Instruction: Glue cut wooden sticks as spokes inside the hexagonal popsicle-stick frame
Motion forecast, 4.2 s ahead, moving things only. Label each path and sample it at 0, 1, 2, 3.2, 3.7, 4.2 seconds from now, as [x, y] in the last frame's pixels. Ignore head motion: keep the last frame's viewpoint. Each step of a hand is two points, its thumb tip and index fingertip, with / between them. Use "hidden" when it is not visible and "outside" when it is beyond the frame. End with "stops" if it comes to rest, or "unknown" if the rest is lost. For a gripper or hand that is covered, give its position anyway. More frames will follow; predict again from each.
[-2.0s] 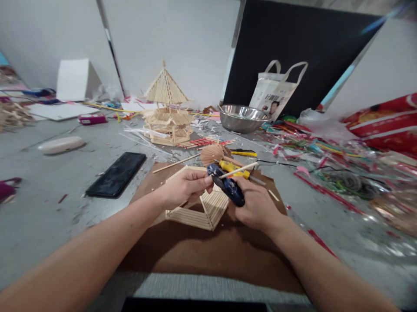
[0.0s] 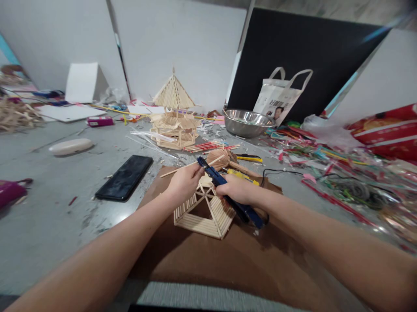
blue cutting pliers: [228, 191] [247, 181] [287, 184] [290, 191] stops
yellow hot glue gun: [242, 177] [242, 177] [242, 177] [261, 168] [260, 170] [257, 183]
short wooden stick: [208, 165] [198, 162] [210, 197] [206, 203] [207, 180] [203, 174]
left hand: [204, 168]/[202, 177] [197, 169]/[198, 175] [212, 204]/[207, 207] [220, 197]/[214, 203] [212, 177]/[206, 179] [208, 172]/[203, 175]
right hand: [218, 194]/[219, 193] [232, 179]/[231, 180] [275, 175]/[284, 173] [264, 171]/[268, 171] [264, 175]/[257, 175] [246, 193]/[242, 184]

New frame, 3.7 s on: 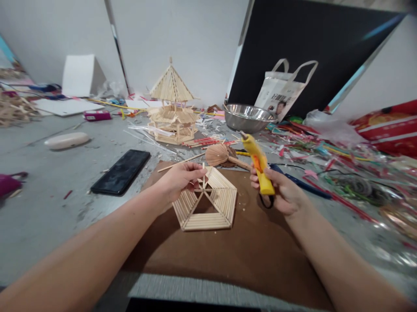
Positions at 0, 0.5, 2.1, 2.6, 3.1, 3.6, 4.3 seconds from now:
yellow hot glue gun: [259, 164] [255, 177] [249, 189] [249, 189] [249, 189] [249, 189] [257, 179]
left hand: [210, 171]/[204, 173] [205, 166]/[200, 169] [203, 165]/[201, 168] [204, 165]/[202, 169] [206, 166]/[202, 170] [206, 167]/[203, 171] [215, 177]/[215, 180]
right hand: [263, 169]/[256, 170] [244, 188]/[241, 179] [234, 200]/[243, 199] unknown

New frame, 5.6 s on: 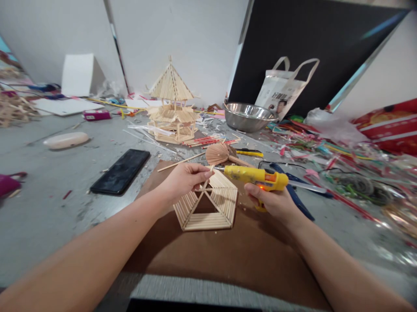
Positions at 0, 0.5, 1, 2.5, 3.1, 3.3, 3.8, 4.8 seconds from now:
short wooden stick: [209, 175] [210, 175] [210, 174] [206, 211] stops
left hand: [215, 174]/[215, 177] [215, 174]/[215, 178] [214, 174]/[214, 178] [211, 208]/[210, 211] [210, 210]/[211, 212] stops

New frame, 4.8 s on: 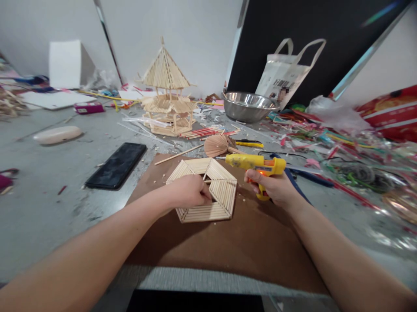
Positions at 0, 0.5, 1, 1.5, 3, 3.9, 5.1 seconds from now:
yellow hot glue gun: [258, 166] [258, 166] [258, 166] [257, 166] [258, 165] [264, 158] [241, 154]
long wooden stick: [179, 154] [179, 154] [179, 154] [179, 154] [179, 154] [182, 152] [180, 144]
left hand: [207, 202]/[209, 205] [207, 202]/[210, 204] [206, 202]/[209, 204] [207, 203]/[209, 205] [207, 202]/[210, 205] [177, 155]/[177, 155] [170, 158]/[172, 161]
right hand: [246, 171]/[248, 179] [246, 171]/[248, 178] [246, 171]/[248, 179] [246, 171]/[247, 179] [247, 171]/[248, 179] [261, 163]/[255, 163] [243, 165]/[246, 156]

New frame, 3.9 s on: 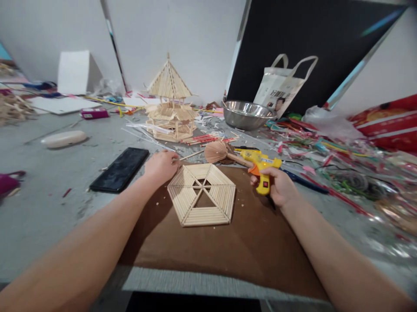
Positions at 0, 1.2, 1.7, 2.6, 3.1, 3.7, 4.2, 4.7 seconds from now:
blue cutting pliers: [295, 179] [295, 179] [295, 179] [291, 180] [313, 157] [295, 161] [268, 166] [276, 170]
yellow hot glue gun: [261, 166] [239, 161] stops
long wooden stick: [184, 158] [182, 149] [199, 148] [221, 155] [221, 145] [217, 129] [255, 149] [260, 160]
left hand: [178, 161]/[178, 160] [172, 163]/[173, 166] [193, 162]/[194, 165] [208, 178]/[205, 180] [203, 165]/[202, 169] [198, 154]/[200, 164] [220, 175]/[217, 187] [226, 182]/[226, 189]
right hand: [259, 170]/[253, 169] [241, 171]/[245, 163] [263, 166]/[265, 163] [280, 177]/[284, 182] [297, 161]/[304, 157] [292, 167]/[288, 164] [270, 173]/[264, 167] [276, 166]/[261, 163]

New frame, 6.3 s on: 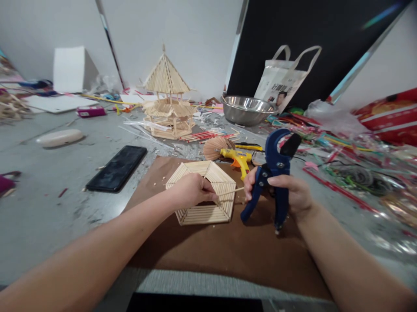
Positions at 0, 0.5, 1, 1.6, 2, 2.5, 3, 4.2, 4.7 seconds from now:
blue cutting pliers: [273, 176] [272, 176] [272, 177] [272, 177] [271, 178] [271, 177] [271, 178] [275, 168] [297, 164]
long wooden stick: [231, 192] [231, 193] [231, 195] [237, 203] [232, 201] [231, 201] [230, 199] [219, 132] [262, 157]
left hand: [219, 198]/[215, 200] [221, 199]/[215, 200] [220, 201]/[215, 201] [215, 202]/[212, 202] [212, 202]/[208, 204] [212, 201]/[211, 203] [213, 201]/[212, 204] [208, 162]/[206, 168] [229, 184]/[221, 191]
right hand: [270, 181]/[254, 180] [270, 183]/[251, 182] [269, 183]/[251, 182] [269, 183]/[251, 182] [268, 183]/[252, 182] [268, 183]/[250, 182] [268, 183]/[250, 183] [260, 168]/[255, 167] [296, 158]/[281, 153]

